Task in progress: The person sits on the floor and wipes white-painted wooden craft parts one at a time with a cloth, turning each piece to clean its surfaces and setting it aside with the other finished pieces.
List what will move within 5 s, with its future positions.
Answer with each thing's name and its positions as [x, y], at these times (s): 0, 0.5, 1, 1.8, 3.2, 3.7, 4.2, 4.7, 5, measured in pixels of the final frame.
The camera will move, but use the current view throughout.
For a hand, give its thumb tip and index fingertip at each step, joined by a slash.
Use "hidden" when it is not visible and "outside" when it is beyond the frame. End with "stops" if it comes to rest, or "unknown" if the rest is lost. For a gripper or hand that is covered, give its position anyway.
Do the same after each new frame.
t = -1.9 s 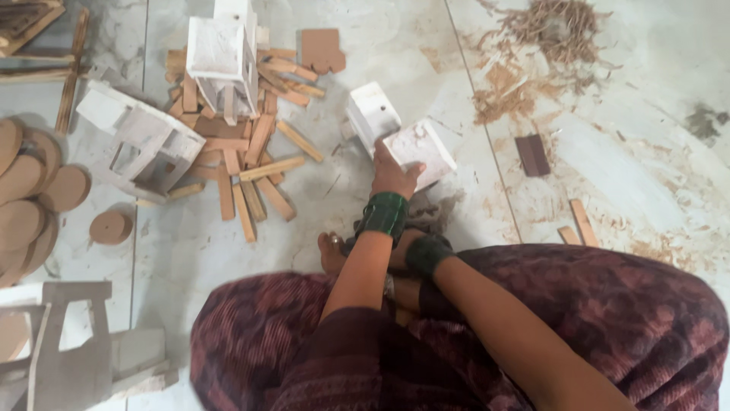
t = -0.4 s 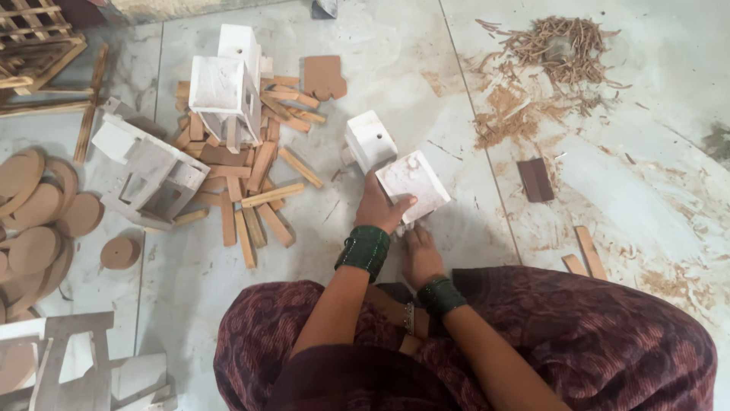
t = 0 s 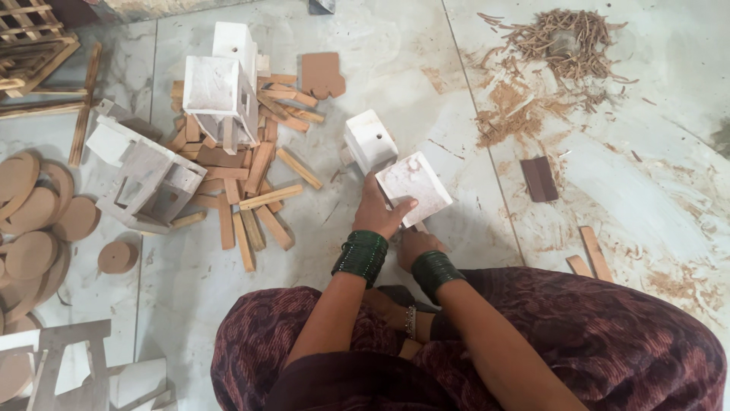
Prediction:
crumpled grey cloth: [415, 239] [422, 246] [433, 231] [413, 235] [420, 233] [425, 237] [428, 241] [419, 190] [418, 181]
left hand: [414, 203]/[368, 171] [416, 204]/[371, 173] [416, 203]/[369, 171] [409, 201]/[367, 171] [410, 200]/[367, 172] [411, 198]/[368, 170] [415, 199]/[370, 166] [415, 208]/[393, 163] [413, 214]/[389, 169]
right hand: [404, 246]/[407, 238] [437, 258]/[437, 263] [436, 243]/[441, 228] [418, 239]/[420, 222] [404, 251]/[407, 234] [417, 261]/[418, 245] [419, 269]/[421, 262] [428, 202]/[431, 187] [407, 172]/[406, 148]

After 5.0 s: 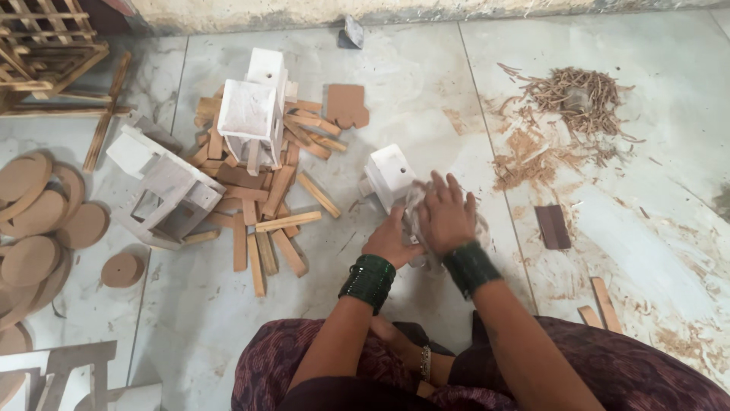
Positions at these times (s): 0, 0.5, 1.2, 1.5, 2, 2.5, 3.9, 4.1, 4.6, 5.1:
white wooden toy tractor body: [406, 196] [413, 201] [417, 202] [418, 207] [424, 230] [460, 224] [469, 209] [468, 209] [471, 211] [426, 229]
crumpled grey cloth: [431, 215] [438, 225] [419, 231] [444, 221] [455, 242] [493, 209] [447, 243] [440, 265] [449, 233] [445, 252]
left hand: [424, 248]/[403, 200] [437, 243]/[414, 206] [411, 221]/[414, 218] [432, 249]/[425, 217] [444, 271]/[435, 259] [416, 273]/[414, 219] [438, 286]/[418, 225] [424, 262]/[424, 220] [418, 292]/[422, 271] [391, 237]/[378, 205]
right hand: [422, 205]/[422, 181] [435, 241]/[425, 212] [415, 253]/[410, 216] [445, 212]/[464, 179] [460, 253]/[456, 221] [479, 233]/[458, 222] [455, 261]/[462, 224] [426, 289]/[429, 256] [426, 250]/[447, 220] [431, 283]/[421, 277]

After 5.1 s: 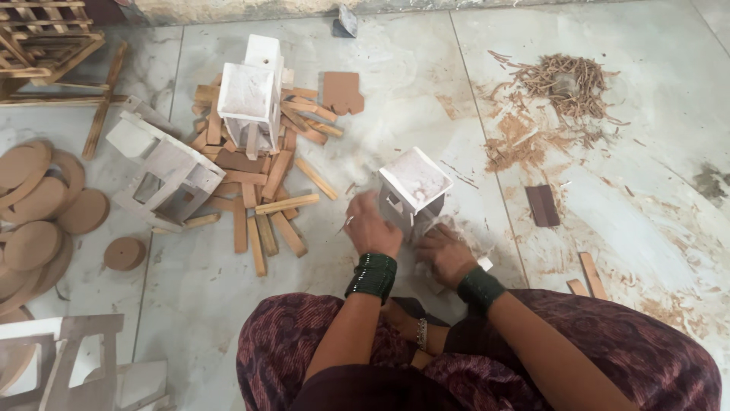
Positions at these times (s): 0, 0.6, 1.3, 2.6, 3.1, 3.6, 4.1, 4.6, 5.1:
white wooden toy tractor body: [422, 213] [426, 218] [417, 206] [427, 210] [418, 219] [410, 210] [406, 206] [410, 210] [410, 216]
crumpled grey cloth: [440, 235] [471, 242] [472, 206] [434, 251] [451, 257] [471, 250] [471, 207] [477, 225] [486, 230]
left hand: [388, 221]/[375, 189] [400, 221]/[413, 183] [396, 222]/[394, 187] [390, 218]/[407, 177] [380, 202]/[371, 172] [385, 212]/[358, 174] [394, 265]/[357, 200] [388, 237]/[358, 184] [380, 190]/[356, 173]
right hand: [427, 266]/[418, 260] [459, 267]/[457, 230] [465, 227]/[442, 200] [452, 234]/[444, 222] [456, 257]/[455, 239] [467, 245]/[474, 228] [452, 208]/[477, 186] [466, 218]/[494, 214] [473, 223]/[484, 222]

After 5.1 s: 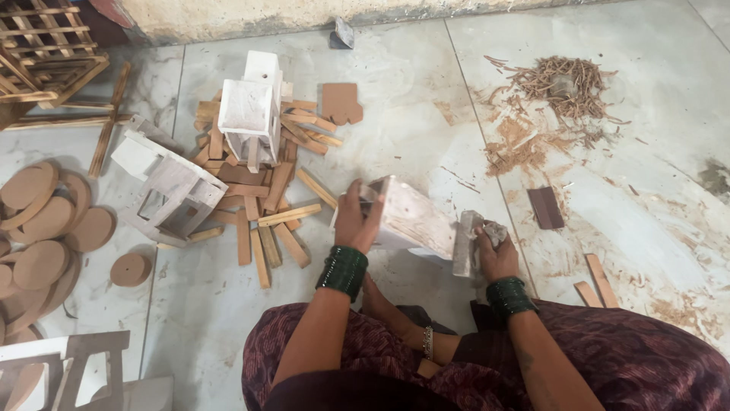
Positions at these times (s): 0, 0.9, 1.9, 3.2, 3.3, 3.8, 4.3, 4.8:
white wooden toy tractor body: [413, 223] [407, 222] [411, 223] [417, 237] [416, 232] [426, 234] [416, 229] [418, 235]
crumpled grey cloth: [490, 234] [460, 231] [422, 234] [423, 213] [436, 183] [410, 242] [433, 224] [462, 253]
left hand: [382, 198]/[358, 182] [385, 198]/[349, 184] [363, 197]/[353, 189] [364, 199]/[374, 200] [364, 197]/[375, 199] [369, 194]/[378, 196] [368, 194]/[374, 190] [378, 200]/[368, 190]
right hand: [477, 228]/[488, 227] [443, 253]/[452, 233] [423, 261]/[410, 254] [449, 221]/[440, 205] [454, 199]/[456, 181] [424, 265]/[407, 251] [431, 237]/[430, 211] [470, 270]/[464, 251]

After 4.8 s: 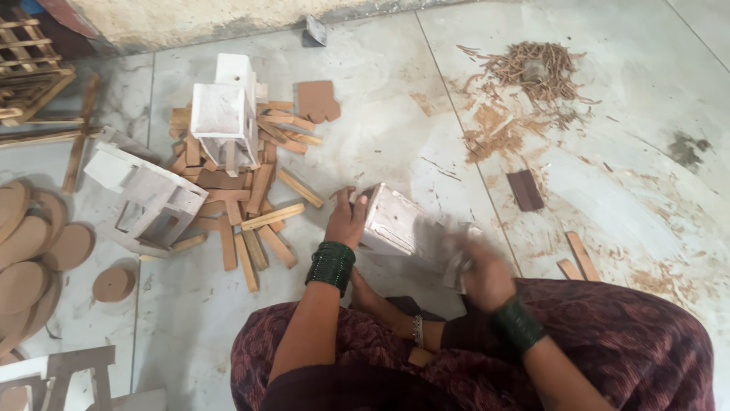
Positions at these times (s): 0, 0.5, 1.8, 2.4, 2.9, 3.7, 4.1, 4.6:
white wooden toy tractor body: [405, 228] [407, 238] [393, 227] [404, 213] [401, 201] [403, 201] [409, 200] [418, 201]
crumpled grey cloth: [449, 243] [480, 262] [459, 256] [480, 257] [460, 253] [540, 224] [442, 207] [440, 260]
left hand: [363, 197]/[352, 188] [358, 197]/[351, 190] [338, 217]/[322, 199] [351, 204]/[348, 185] [347, 202]/[347, 178] [349, 208]/[350, 185] [360, 208]/[365, 184] [367, 207]/[372, 183]
right hand: [459, 259]/[452, 241] [478, 303]/[457, 270] [460, 262]/[455, 242] [479, 249]/[474, 239] [455, 260]/[458, 237] [544, 224]/[575, 207] [434, 218]/[440, 195] [439, 272]/[427, 264]

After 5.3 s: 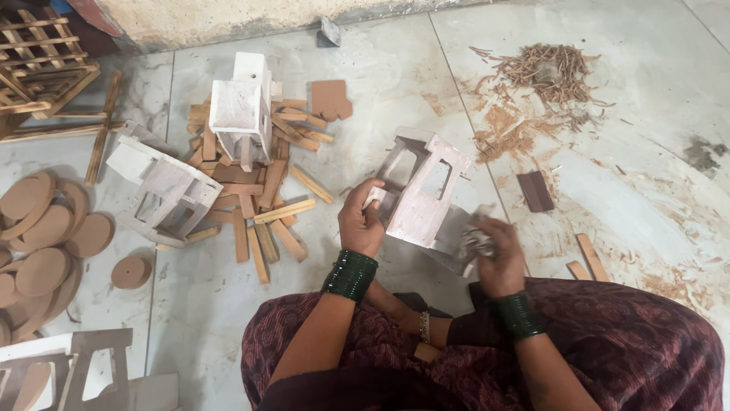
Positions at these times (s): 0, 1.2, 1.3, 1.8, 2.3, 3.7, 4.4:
crumpled grey cloth: [474, 241] [444, 253] [451, 250] [440, 250] [470, 231] [470, 249] [476, 258]
left hand: [373, 205]/[379, 183] [375, 206]/[383, 183] [375, 209]/[386, 185] [378, 206]/[387, 183] [383, 204]/[389, 180] [383, 205]/[387, 185] [390, 205]/[392, 181]
right hand: [475, 244]/[472, 224] [436, 264]/[438, 251] [447, 261]/[446, 250] [430, 264]/[457, 210] [463, 235]/[489, 204] [451, 260]/[466, 251] [458, 264]/[458, 260]

